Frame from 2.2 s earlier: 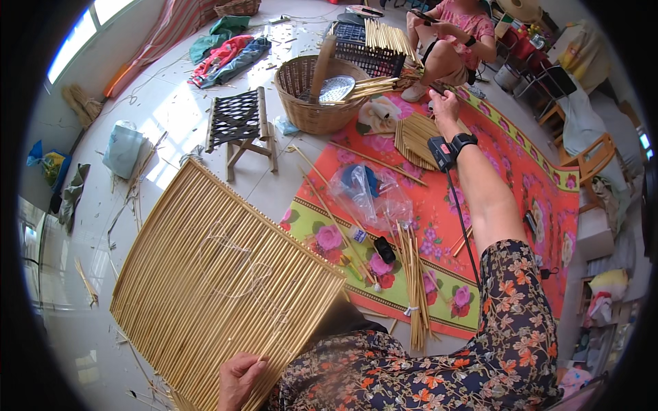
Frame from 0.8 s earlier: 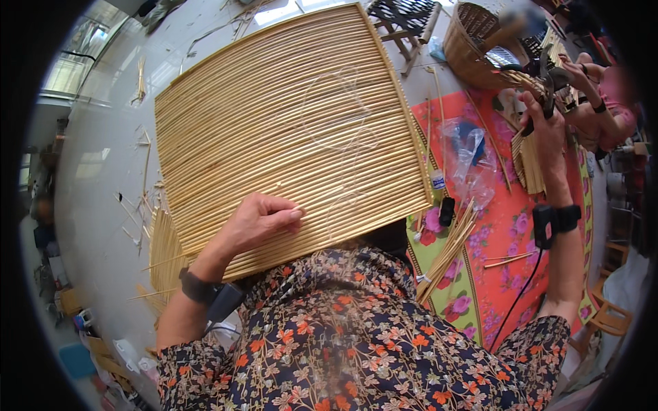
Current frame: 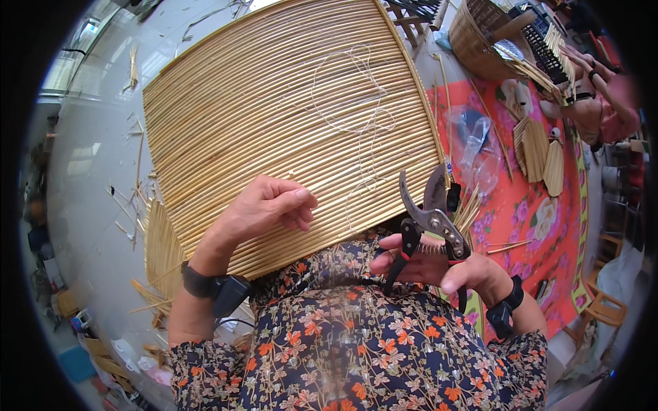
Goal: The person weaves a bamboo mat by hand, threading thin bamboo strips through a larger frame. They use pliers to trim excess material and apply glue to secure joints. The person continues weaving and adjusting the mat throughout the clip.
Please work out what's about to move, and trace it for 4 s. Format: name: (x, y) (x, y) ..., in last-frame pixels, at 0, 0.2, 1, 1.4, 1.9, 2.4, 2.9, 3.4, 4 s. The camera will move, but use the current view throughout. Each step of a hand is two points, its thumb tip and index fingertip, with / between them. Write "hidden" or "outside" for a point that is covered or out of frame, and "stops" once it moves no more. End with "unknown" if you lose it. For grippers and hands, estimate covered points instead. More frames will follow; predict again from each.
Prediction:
large bamboo mat: (288, 134) (290, 132) (295, 138) (293, 140) (290, 140) (304, 122) (292, 120) (279, 131) (291, 119)
black and red pruning shears: (432, 222) (431, 197) (390, 198) (385, 196) (392, 188) (543, 135) (523, 143) (496, 147) (496, 155)
thin bamboo strip: (303, 193) (305, 193) (307, 196) (307, 196) (306, 198) (293, 197) (278, 200) (268, 215) (272, 205)
left hand: (305, 189)/(314, 206) (302, 189)/(312, 207) (307, 189)/(317, 210) (308, 190)/(317, 211) (309, 192)/(318, 213) (294, 195)/(300, 210) (279, 200)/(287, 216) (266, 213)/(274, 227) (269, 207)/(278, 220)
right hand: (443, 280)/(386, 237) (422, 251)/(390, 225) (378, 254)/(370, 234) (374, 251)/(378, 235) (378, 238)/(381, 234) (508, 142)/(485, 138) (497, 143)/(499, 150) (485, 152)/(502, 159) (473, 160)/(473, 161)

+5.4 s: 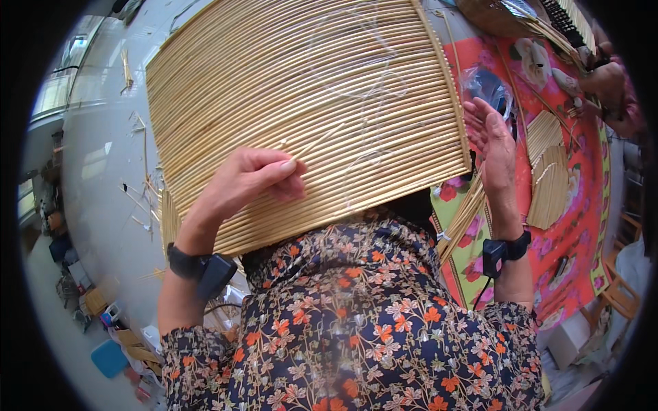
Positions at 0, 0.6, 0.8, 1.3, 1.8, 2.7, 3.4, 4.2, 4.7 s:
large bamboo mat: (308, 118) (316, 125) (313, 121) (296, 114) stops
small blue and white plastic jar: (461, 131) (461, 131) (461, 131) (461, 131) (461, 131) (465, 134) (492, 83) (319, 164) (335, 179)
thin bamboo strip: (293, 159) (281, 141) (299, 178) (259, 180) (238, 189) (241, 190) (258, 158) (272, 163) (276, 169)
left hand: (287, 164)/(300, 173) (278, 151)/(290, 137) (292, 183)/(298, 174) (253, 190)/(254, 189) (235, 196)/(237, 196) (240, 200)/(239, 199) (256, 163)/(259, 175) (287, 164)/(301, 136) (297, 171)/(311, 158)
right hand: (493, 112)/(480, 101) (460, 119)/(461, 104) (458, 121)/(459, 107) (481, 159)/(478, 155) (433, 158)/(437, 155) (448, 144)/(466, 138) (468, 128)/(472, 81) (388, 189)/(387, 124) (408, 123)/(376, 157)

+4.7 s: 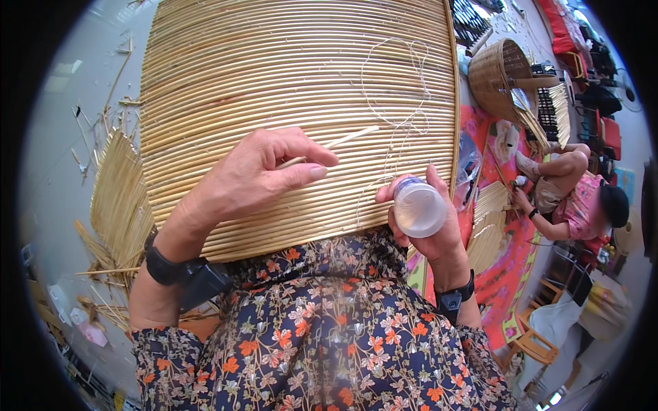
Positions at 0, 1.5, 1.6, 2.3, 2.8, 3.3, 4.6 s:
small blue and white plastic jar: (417, 206) (413, 194) (410, 194) (486, 190) (416, 196) (428, 215) (428, 215)
thin bamboo strip: (291, 161) (317, 188) (319, 190) (320, 167) (293, 166) (312, 171) (332, 159)
left hand: (319, 173)/(334, 164) (342, 202)/(351, 192) (344, 204)/(352, 193) (314, 186)/(308, 191) (281, 187)/(281, 189) (304, 191)/(303, 191) (330, 178)/(326, 177)
right hand: (431, 163)/(390, 183) (430, 183)/(416, 170) (429, 181)/(412, 172) (510, 186)/(480, 167) (409, 193)/(415, 194) (487, 154)/(488, 143) (344, 180)/(351, 177)

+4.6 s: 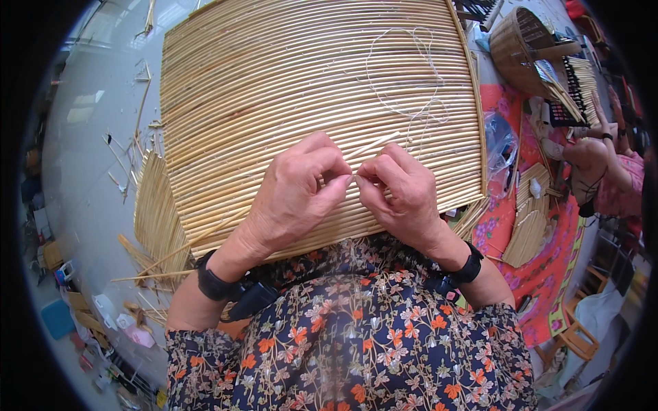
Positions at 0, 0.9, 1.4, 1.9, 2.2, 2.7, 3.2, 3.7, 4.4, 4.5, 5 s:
small blue and white plastic jar: (460, 206) (460, 206) (443, 207) (454, 207) stops
thin bamboo strip: (344, 159) (304, 157) (294, 159) (321, 166) (333, 171) (337, 171) (335, 170) (336, 191) (339, 198) stops
left hand: (344, 179)/(340, 177) (299, 180)/(302, 176) (288, 181)/(290, 178) (308, 184)/(313, 183) (325, 183)/(328, 184) (330, 183)/(334, 179) (324, 182)/(333, 169) (320, 201)/(332, 191) (322, 205)/(333, 195) stops
right hand: (360, 179)/(365, 176) (532, 172)/(525, 163) (428, 191)/(427, 191) (506, 152)/(508, 142) (344, 191)/(347, 173) (344, 187)/(348, 181) (407, 173)/(403, 167) (399, 192)/(406, 162) (393, 197)/(400, 168) (393, 197)/(400, 166) (390, 199)/(395, 170)

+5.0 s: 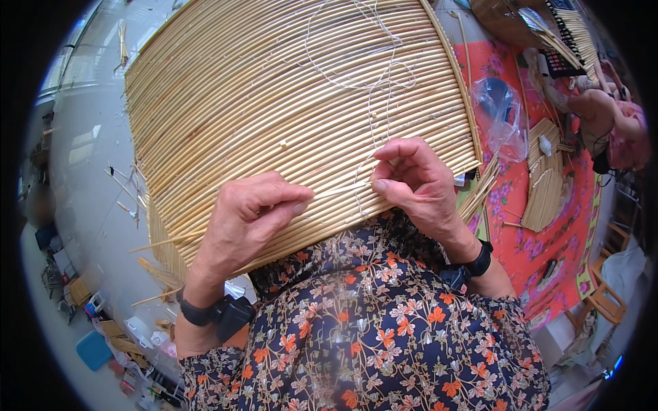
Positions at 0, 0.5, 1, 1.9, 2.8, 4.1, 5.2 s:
thin bamboo strip: (316, 195) (318, 198) (311, 193) (313, 193) (286, 221) (272, 210) (272, 207)
left hand: (300, 206)/(309, 194) (301, 207)/(312, 195) (296, 205)/(306, 194) (299, 204)/(310, 195) (276, 229)/(280, 217) (258, 217)/(264, 206) (260, 215)/(262, 203)
right hand: (375, 184)/(374, 152) (370, 187)/(362, 153) (369, 184)/(368, 146) (368, 183)/(370, 180) (382, 205)/(386, 197) (368, 191)/(372, 180) unknown

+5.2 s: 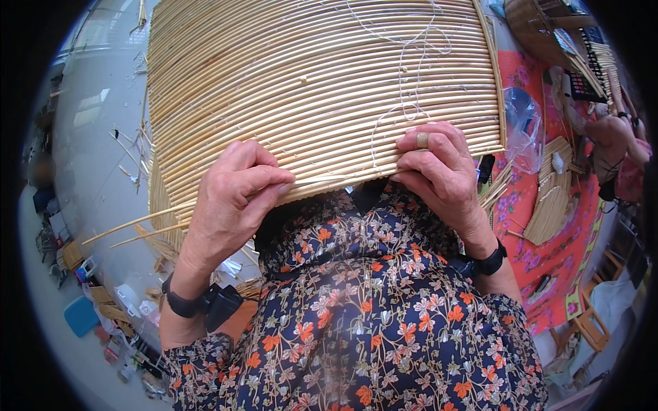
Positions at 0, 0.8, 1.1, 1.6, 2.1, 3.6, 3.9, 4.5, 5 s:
thin bamboo strip: (296, 182) (297, 181) (298, 181) (299, 182) (298, 180) (293, 173) (284, 174) (291, 176) (301, 173)

